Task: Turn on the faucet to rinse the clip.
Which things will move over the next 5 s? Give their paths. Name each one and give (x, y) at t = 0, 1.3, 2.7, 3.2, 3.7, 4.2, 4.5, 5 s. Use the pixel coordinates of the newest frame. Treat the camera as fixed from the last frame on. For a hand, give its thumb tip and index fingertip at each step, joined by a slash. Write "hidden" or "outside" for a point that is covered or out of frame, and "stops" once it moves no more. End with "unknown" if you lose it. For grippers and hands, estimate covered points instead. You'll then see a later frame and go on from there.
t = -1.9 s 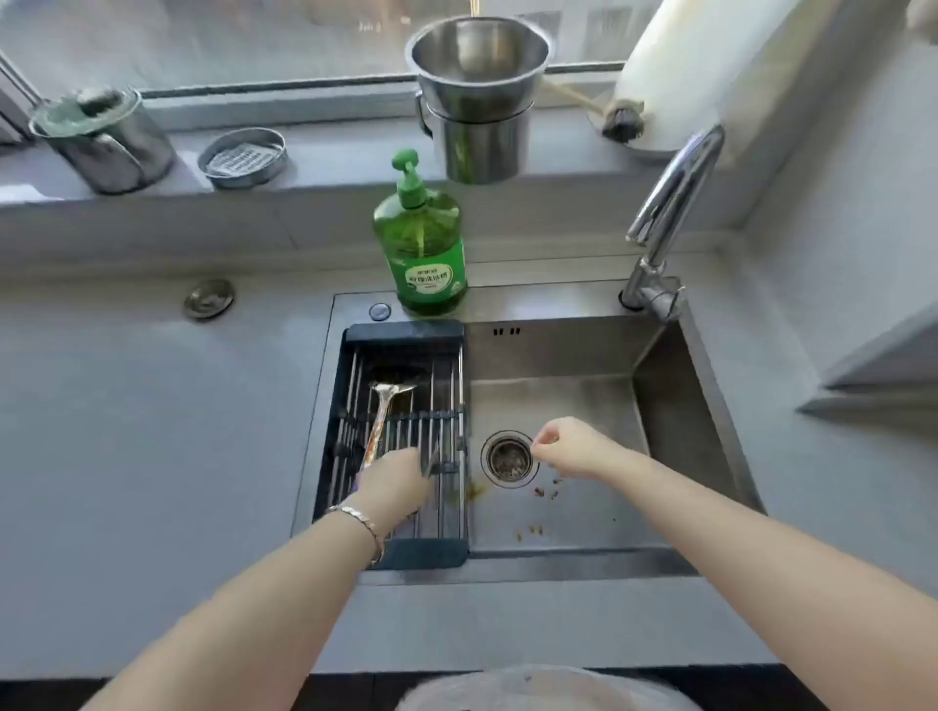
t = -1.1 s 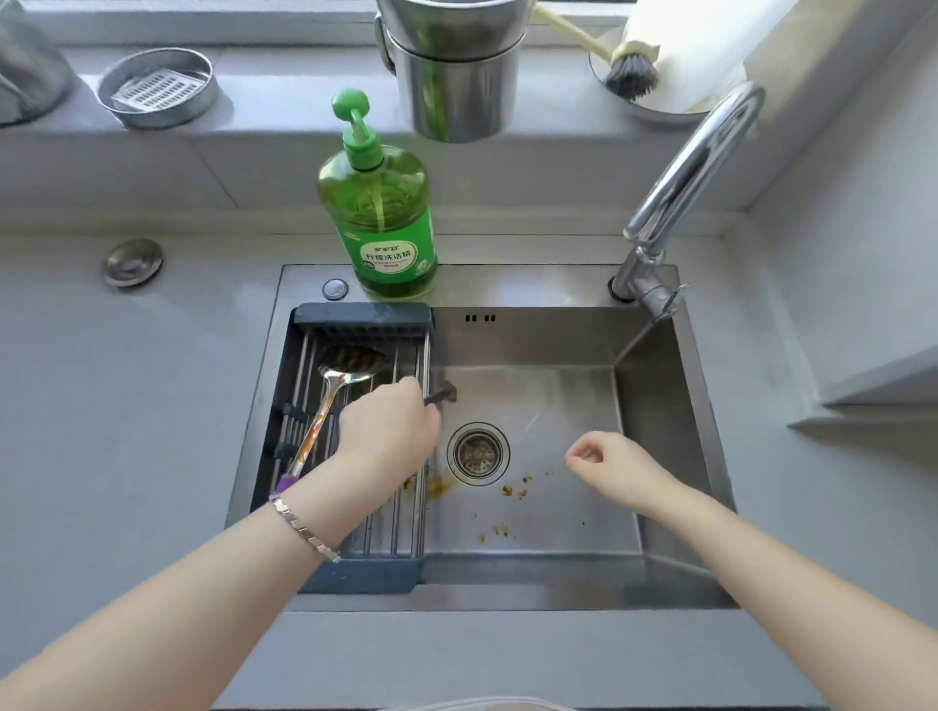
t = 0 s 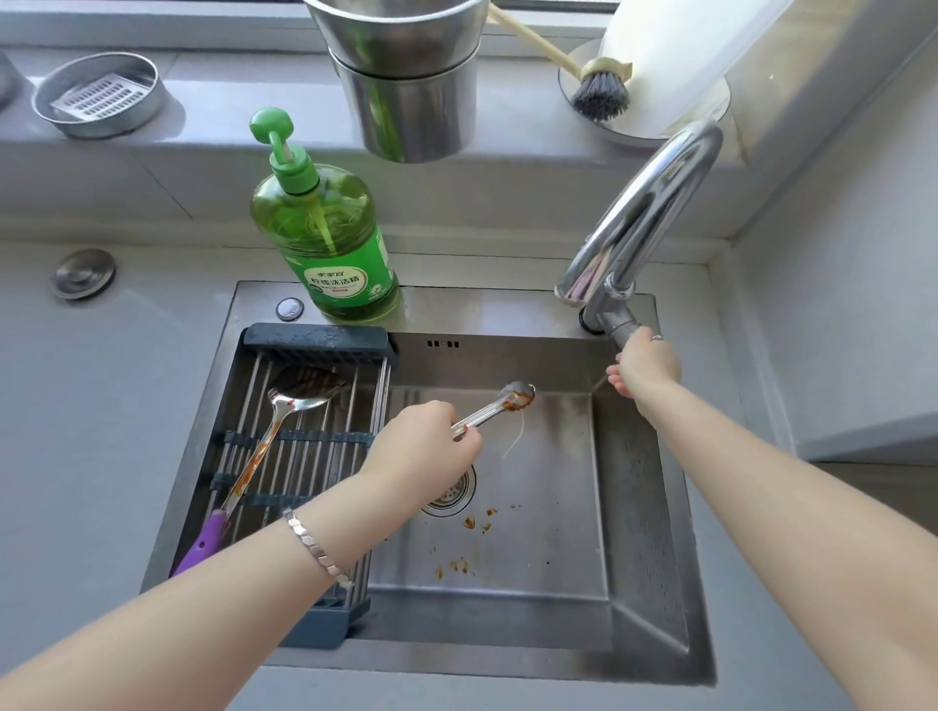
metal kitchen tongs: (481, 416) (436, 428) (507, 382) (507, 391) (443, 394) (473, 426) (476, 415) (460, 417)
left hand: (468, 422)/(444, 446) (428, 442)/(406, 473) (526, 375)/(497, 432) (507, 409)/(505, 444) (425, 402)/(419, 426) (457, 445)/(477, 479) (469, 435)/(486, 473) (462, 432)/(473, 469)
right hand: (642, 339)/(618, 354) (453, 390)/(455, 393) (520, 347)/(516, 360) (516, 357)/(515, 370) (552, 357)/(510, 392) (472, 417)/(468, 415) (514, 375)/(486, 397) (464, 412)/(470, 411)

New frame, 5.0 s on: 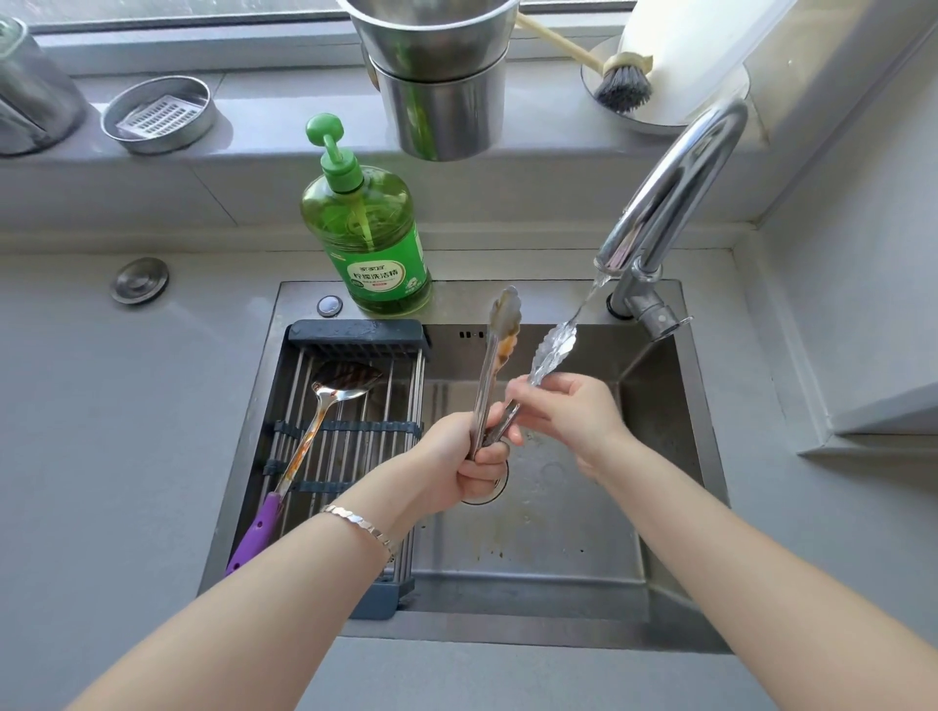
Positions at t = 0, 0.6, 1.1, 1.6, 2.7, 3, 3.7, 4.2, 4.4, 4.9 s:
metal kitchen tongs: (503, 393) (501, 412) (503, 419) (504, 420) (481, 393) (485, 381) (532, 408) (542, 482) (534, 495) (475, 529)
steel spatula with purple handle: (292, 469) (292, 469) (292, 469) (292, 469) (292, 469) (292, 469) (292, 469) (292, 469) (292, 469) (303, 451)
left hand: (505, 407)/(518, 439) (465, 462)/(482, 477) (471, 462)/(484, 476) (458, 428)/(475, 455) (499, 412)/(498, 430) (505, 360)/(506, 400) (531, 431)/(535, 442) (532, 503)/(525, 483) (533, 507)/(527, 478) (309, 478)/(294, 443)
right hand: (507, 388)/(512, 387) (524, 380)/(508, 373) (499, 378)/(512, 381) (526, 348)/(523, 376) (512, 366)/(508, 379) (518, 327)/(511, 348) (605, 476)/(598, 481) (599, 491)/(592, 497) (584, 492)/(578, 499) (508, 461)/(501, 469)

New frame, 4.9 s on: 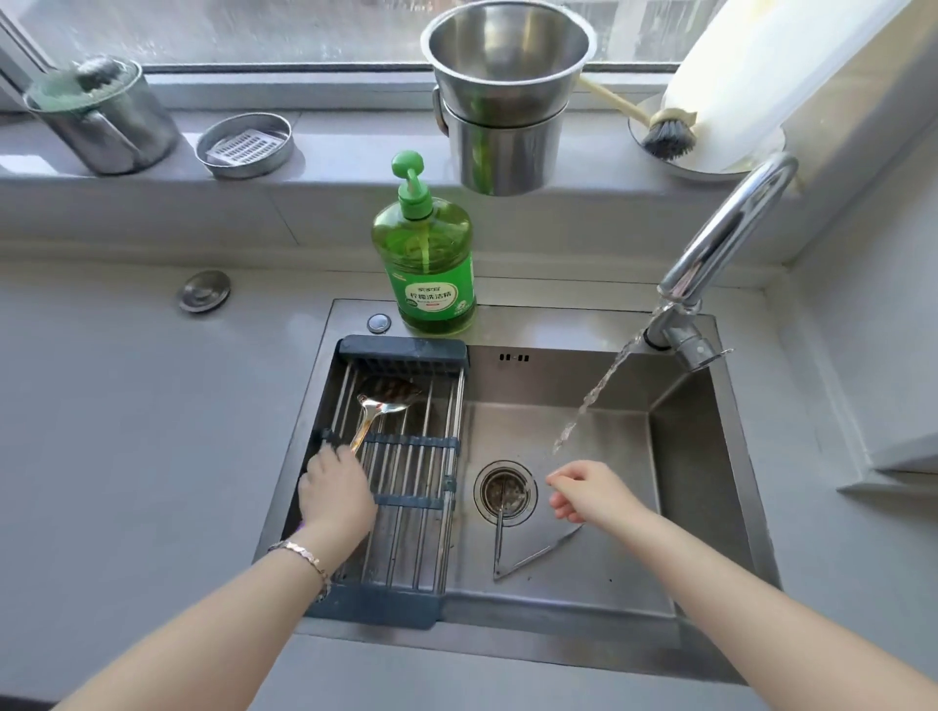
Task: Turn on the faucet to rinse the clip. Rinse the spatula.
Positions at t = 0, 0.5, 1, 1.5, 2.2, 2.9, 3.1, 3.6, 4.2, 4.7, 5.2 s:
steel spatula with purple handle: (347, 459) (348, 468) (448, 481) (461, 479) (463, 470) (466, 481) (467, 476) (512, 454) (537, 440) (535, 432) (529, 433)
left hand: (357, 483)/(343, 450) (348, 469)/(347, 477) (464, 475)/(439, 492) (485, 470)/(459, 484) (484, 461)/(457, 472) (481, 478)/(453, 494) (481, 472)/(457, 484) (521, 444)/(501, 450) (492, 454)/(474, 467) (487, 447)/(472, 453) (480, 451)/(467, 451)
right hand: (551, 478)/(545, 484) (552, 493)/(546, 498) (531, 462)/(539, 404) (550, 461)/(550, 395) (532, 443)/(542, 379) (589, 392)/(581, 422) (592, 380)/(598, 410) (548, 419)/(535, 421) (563, 415)/(571, 407) (509, 433)/(517, 426) (513, 431)/(521, 427)

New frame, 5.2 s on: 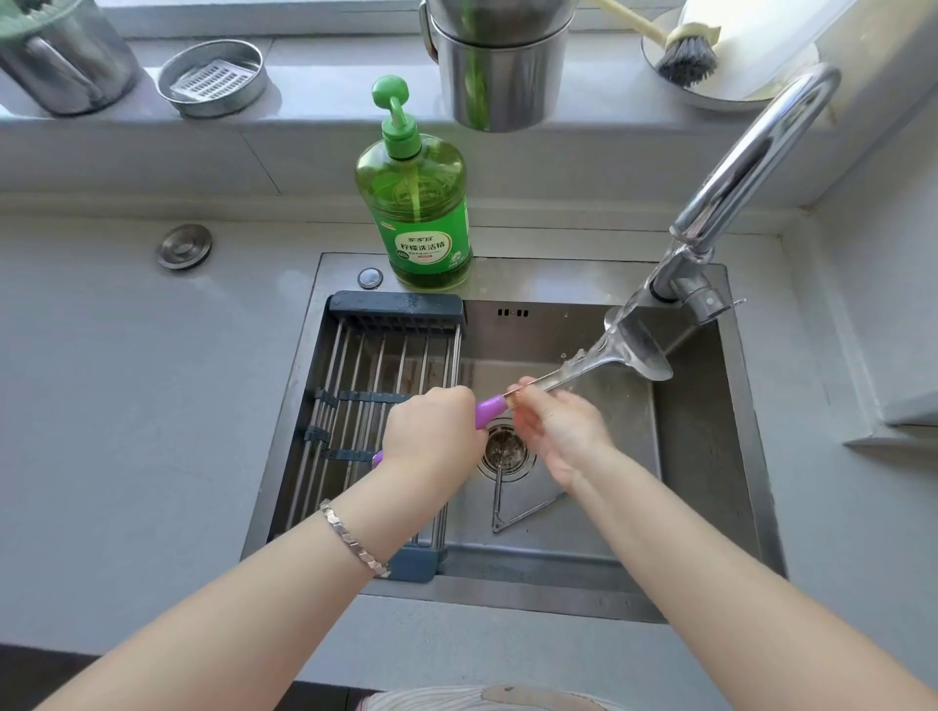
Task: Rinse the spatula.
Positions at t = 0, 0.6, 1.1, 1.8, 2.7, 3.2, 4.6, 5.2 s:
steel spatula with purple handle: (528, 391) (527, 398) (520, 419) (488, 434) (488, 455) (481, 447) (625, 360) (633, 388)
left hand: (476, 410)/(463, 410) (477, 407)/(464, 411) (501, 454)/(475, 441) (502, 427)/(473, 484) (505, 452)/(463, 502) (503, 445)/(461, 493) (534, 390)/(518, 394) (619, 383)/(587, 368)
right hand: (511, 389)/(519, 385) (537, 390)/(546, 388) (577, 380)/(583, 383) (590, 430)/(596, 368) (549, 422)/(547, 355) (569, 394)/(600, 349) (643, 327)/(620, 350) (631, 394)/(646, 398)

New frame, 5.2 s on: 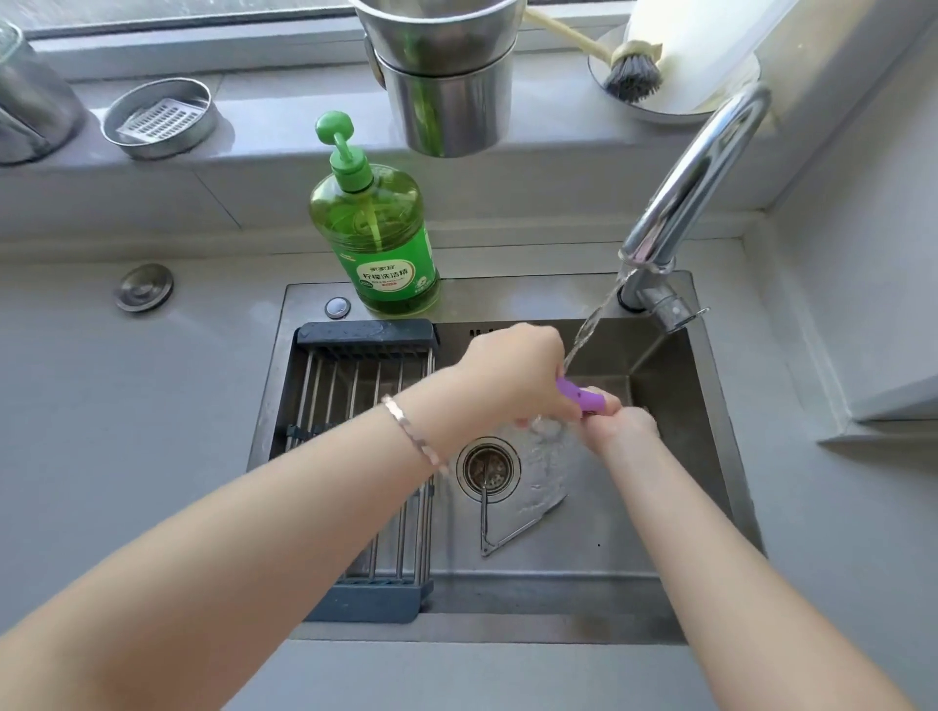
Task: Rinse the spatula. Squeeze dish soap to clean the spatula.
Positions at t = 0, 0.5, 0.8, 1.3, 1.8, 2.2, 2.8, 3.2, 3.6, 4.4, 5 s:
steel spatula with purple handle: (604, 406) (608, 418) (558, 411) (476, 453) (443, 455) (391, 420) (241, 267) (254, 197) (261, 184) (283, 267) (386, 408)
left hand: (586, 406)/(555, 391) (567, 362)/(539, 400) (536, 408)/(506, 413) (452, 471)/(449, 477) (448, 451)/(440, 449) (434, 422)/(420, 410) (301, 275)/(260, 262) (297, 181)/(336, 82) (302, 170)/(341, 85) (340, 269)/(300, 279) (440, 391)/(395, 402)
right hand: (605, 410)/(619, 414) (612, 424)/(629, 420) (573, 395)/(563, 400) (531, 407)/(500, 407) (669, 326)/(663, 316) (637, 343)/(648, 323) (373, 199)/(359, 224) (332, 130)/(325, 158) (338, 136)/(323, 154) (460, 171)/(420, 186) (432, 446)/(463, 327)

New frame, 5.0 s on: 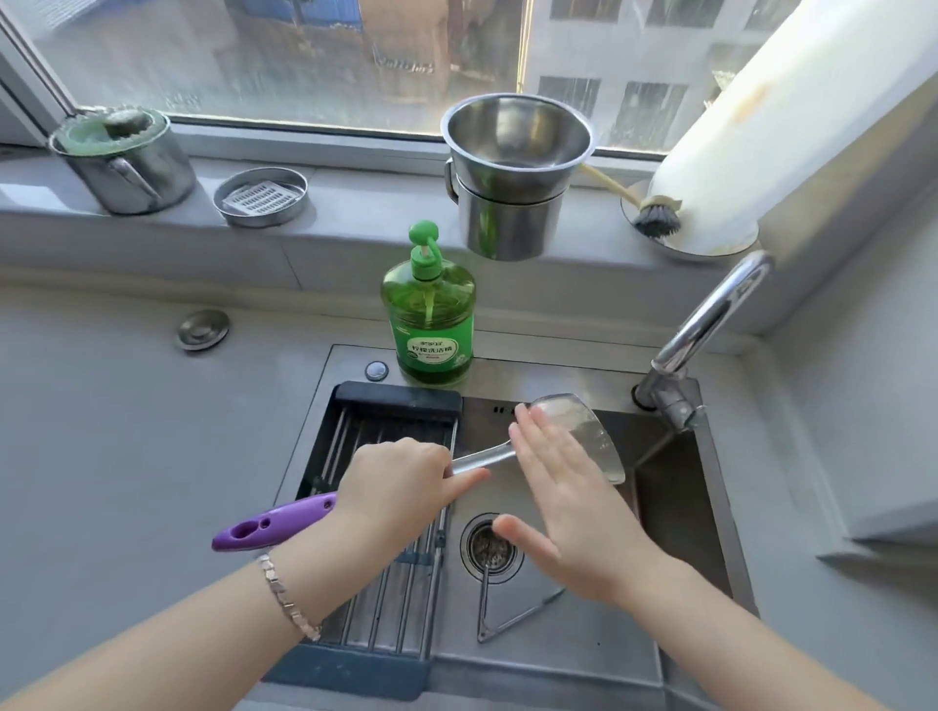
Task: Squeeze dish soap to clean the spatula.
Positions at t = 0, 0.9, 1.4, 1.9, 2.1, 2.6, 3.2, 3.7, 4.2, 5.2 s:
steel spatula with purple handle: (435, 474) (437, 511) (447, 506) (455, 507) (444, 513) (455, 530) (455, 523) (501, 508) (495, 513) (492, 504)
left hand: (489, 464)/(441, 469) (495, 501)/(444, 504) (491, 488)/(451, 515) (495, 488)/(457, 512) (492, 497)/(448, 507) (502, 528)/(440, 553) (501, 525)/(440, 553) (539, 492)/(495, 503) (533, 501)/(494, 514) (465, 526)/(445, 549)
right hand: (496, 513)/(516, 410) (538, 505)/(535, 415) (517, 518)/(546, 445) (489, 523)/(513, 442) (510, 518)/(518, 414) (549, 416)/(564, 445) (520, 446)/(560, 426) (547, 448)/(557, 452) (612, 441)/(597, 453) (499, 479)/(487, 499)

